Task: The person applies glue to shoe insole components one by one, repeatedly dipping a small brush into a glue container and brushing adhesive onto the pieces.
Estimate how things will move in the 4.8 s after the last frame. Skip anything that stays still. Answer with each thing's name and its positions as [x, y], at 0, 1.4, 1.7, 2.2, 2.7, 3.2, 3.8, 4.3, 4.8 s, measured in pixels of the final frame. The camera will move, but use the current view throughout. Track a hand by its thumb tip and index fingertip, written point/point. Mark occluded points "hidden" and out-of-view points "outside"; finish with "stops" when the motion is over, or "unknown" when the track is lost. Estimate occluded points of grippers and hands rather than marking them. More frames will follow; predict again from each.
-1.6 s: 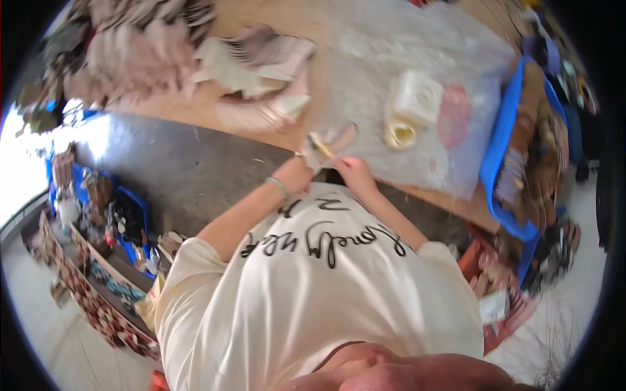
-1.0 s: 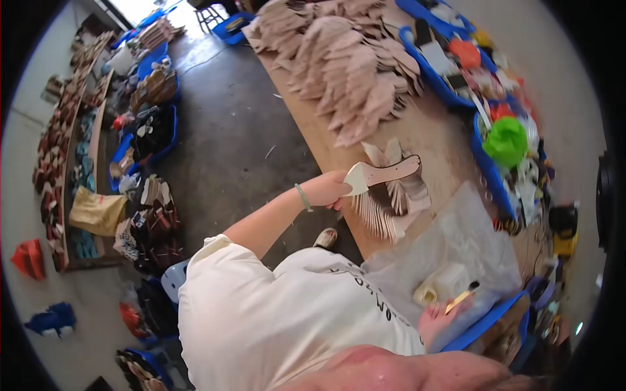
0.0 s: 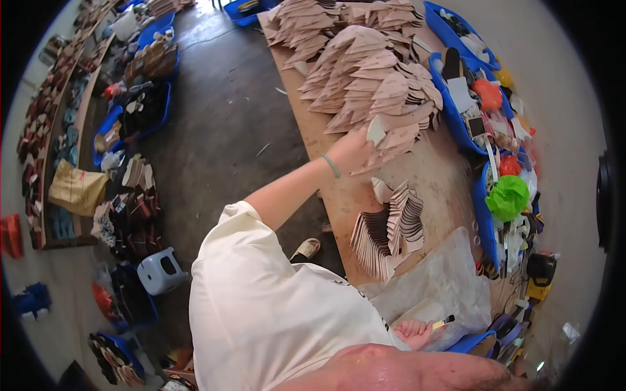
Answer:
small yellow-handled glue brush: [441, 323] [437, 330] [446, 325] [436, 354] [435, 362] [439, 356] [446, 351] [438, 361] [428, 371]
left hand: [370, 145]/[369, 143] [336, 315]/[361, 307] outside outside outside outside outside outside outside
right hand: [434, 321]/[421, 333] [429, 326]/[417, 339] [436, 322]/[424, 336] [428, 349]/[415, 361] [426, 358]/[413, 370] [432, 347]/[419, 359] [435, 347]/[422, 359] [427, 358]/[412, 368] [418, 366]/[403, 374]

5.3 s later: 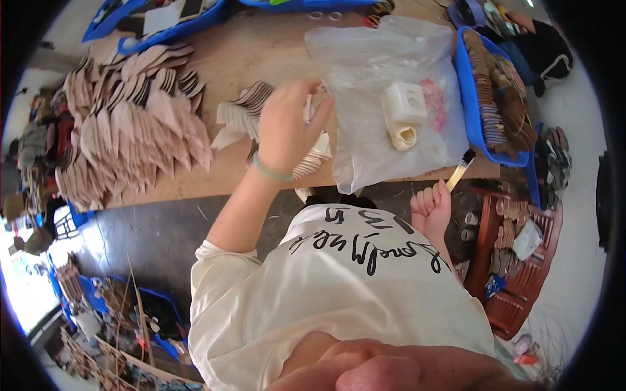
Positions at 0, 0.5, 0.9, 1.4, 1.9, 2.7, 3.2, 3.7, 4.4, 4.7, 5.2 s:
small yellow-handled glue brush: [459, 172] [462, 174] [457, 157] [433, 143] [417, 140] [420, 146] [413, 150] [371, 148] [364, 129] [358, 139] [371, 142]
pink insole with cream tip: hidden [307, 102] [322, 137] [368, 189] [368, 178] [363, 155] [359, 153] [355, 154] [351, 158] [350, 158] [360, 164]
left hand: [318, 114]/[312, 103] [305, 117]/[299, 113] [314, 156]/[307, 147] [366, 211]/[357, 202] [365, 197]/[360, 186] [366, 162]/[361, 159] [355, 160]/[359, 161] [349, 159]/[354, 162] [346, 166]/[348, 172] [348, 170]/[344, 172] [359, 185]/[346, 170]
right hand: [443, 180]/[439, 201] [449, 185]/[449, 204] [456, 169]/[453, 187] [443, 156]/[441, 174] [423, 144]/[431, 150] [427, 154]/[435, 159] [424, 164]/[430, 174] [383, 157]/[389, 166] [370, 135]/[382, 142] [369, 144]/[380, 147] [384, 149]/[396, 154]

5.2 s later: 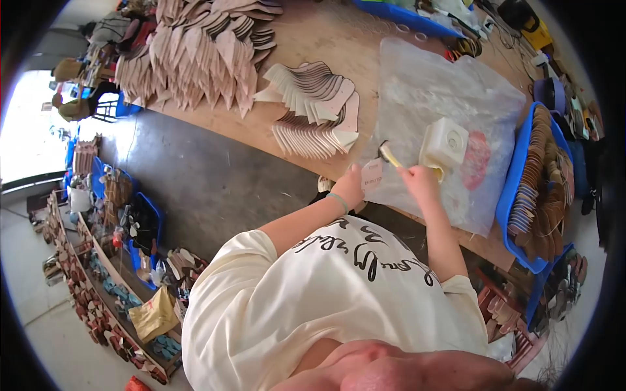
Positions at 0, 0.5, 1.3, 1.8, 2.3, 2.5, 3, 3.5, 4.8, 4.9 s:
small yellow-handled glue brush: [391, 156] [416, 179] [388, 176] [404, 160] [403, 163] [405, 151] [389, 150] [368, 170] [397, 154] [401, 150]
pink insole with cream tip: [372, 173] [383, 151] [378, 160] [378, 163] [379, 162] [379, 161] [379, 164] [380, 165] [381, 172] [379, 173]
left hand: [361, 192]/[356, 172] [367, 159]/[363, 169] [363, 166]/[364, 176] [364, 173]/[363, 179] [364, 172]/[365, 179] [363, 173]/[363, 179] [362, 177]/[362, 182] [365, 183]/[365, 187] [366, 185]/[364, 190] [364, 186]/[362, 192]
right hand: [399, 168]/[410, 182] [422, 199]/[418, 208] [390, 190]/[394, 201] [403, 172]/[406, 182] [403, 175]/[407, 185] [405, 162]/[410, 170] [392, 165]/[397, 173] [377, 182]/[380, 192] [398, 167]/[402, 176] [401, 162]/[404, 172]

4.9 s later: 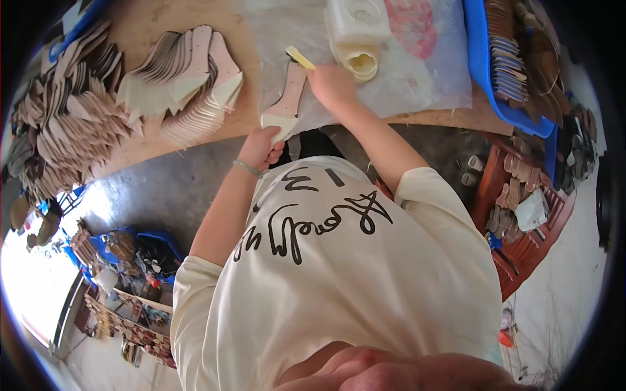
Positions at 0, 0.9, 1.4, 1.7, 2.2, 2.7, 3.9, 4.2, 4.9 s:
small yellow-handled glue brush: [300, 59] [307, 31] [275, 48] [276, 43] [347, 69] [365, 77] [320, 95] [302, 111] [304, 72]
pink insole with cream tip: [287, 104] [59, 120] [52, 121] [52, 121] [52, 121] hidden hidden hidden hidden
pink insole with cream tip: hidden hidden hidden hidden [122, 79] [144, 82] [263, 99] [261, 102] [265, 104]
left hand: [278, 128]/[280, 137] [64, 129]/[57, 128] [122, 111]/[112, 114] [132, 79]/[136, 91] [124, 77]/[128, 87] [133, 113]/[137, 93] [258, 110]/[262, 104] [258, 116]/[261, 110] [258, 125]/[262, 122]
right hand: [309, 73]/[321, 81] [318, 57]/[332, 74] [285, 74]/[302, 88] [288, 71]/[304, 86] [357, 102]/[363, 112] [377, 90]/[395, 107] [340, 119]/[353, 128] [311, 126]/[327, 131] [309, 85]/[323, 97]

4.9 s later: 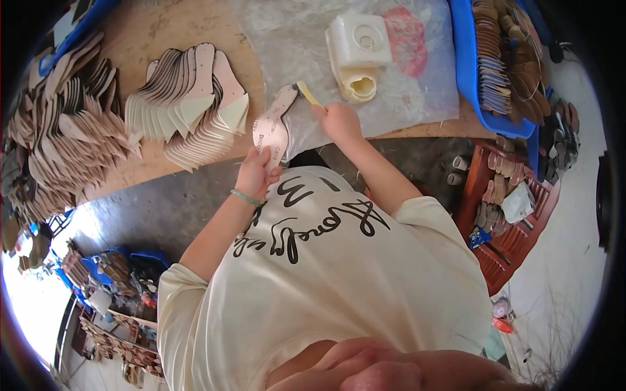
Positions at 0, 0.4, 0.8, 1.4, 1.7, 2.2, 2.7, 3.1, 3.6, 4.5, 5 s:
small yellow-handled glue brush: [308, 95] [292, 95] [285, 132] [376, 90] [379, 98] [379, 102] [308, 153] [323, 120] [319, 121] [288, 141] [289, 144]
pink insole with cream tip: [274, 127] [273, 133] [278, 136] [280, 134] [276, 140] [295, 128] [300, 134] [294, 136] stops
left hand: [268, 148]/[271, 145] [268, 151]/[269, 149] [272, 155]/[275, 158] [280, 162]/[260, 139] [275, 161]/[248, 143] [267, 150]/[271, 155] [275, 153]/[275, 157] [271, 158]/[273, 162] [274, 160]/[277, 165] [277, 163]/[280, 164] [287, 169]/[288, 170]
right hand: [314, 108]/[326, 119] [303, 104]/[320, 106] [303, 144]/[323, 141] [390, 104]/[402, 108] [392, 110]/[404, 112] [387, 118]/[397, 123] [329, 162]/[334, 167] [334, 135]/[344, 138] [329, 137]/[341, 141] [305, 153]/[319, 151] [300, 154]/[315, 156]

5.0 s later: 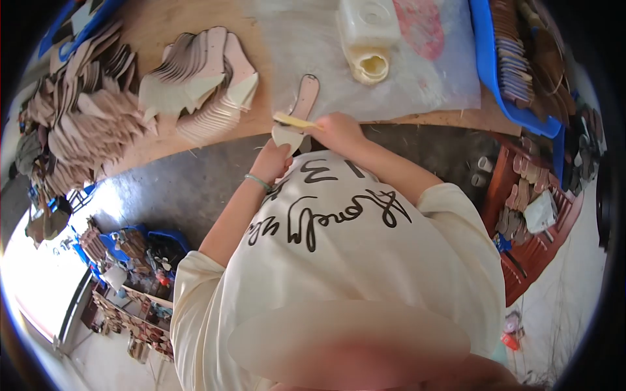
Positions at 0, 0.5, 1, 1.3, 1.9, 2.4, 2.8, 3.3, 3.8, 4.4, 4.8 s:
small yellow-handled glue brush: [295, 121] [412, 50] [374, 31] [366, 45] [356, 45] [379, 82] [376, 97] [355, 84] [377, 75] [387, 82] [355, 105]
pink insole with cream tip: [298, 113] [105, 154] [41, 165] [53, 152] [51, 146] [51, 146] [51, 146] [51, 146] hidden hidden hidden
pink insole with cream tip: hidden hidden hidden hidden hidden hidden [127, 81] [107, 105] [178, 124] [280, 119] [281, 118]
left hand: [293, 147]/[294, 148] [121, 193]/[126, 184] [48, 166]/[46, 167] [69, 150]/[60, 155] [101, 145]/[106, 148] [138, 87]/[160, 87] [129, 93]/[127, 84] [105, 121]/[100, 107] [169, 154]/[172, 128] [274, 134]/[276, 121] [275, 127]/[280, 123]
right hand: [306, 132]/[322, 135] [428, 83]/[418, 98] [389, 72]/[388, 93] [379, 87]/[379, 105] [369, 91]/[368, 106] [385, 127]/[379, 133] [380, 137]/[374, 142] [360, 131]/[364, 131] [386, 89]/[405, 103] [394, 94]/[410, 101] [371, 125]/[377, 123]

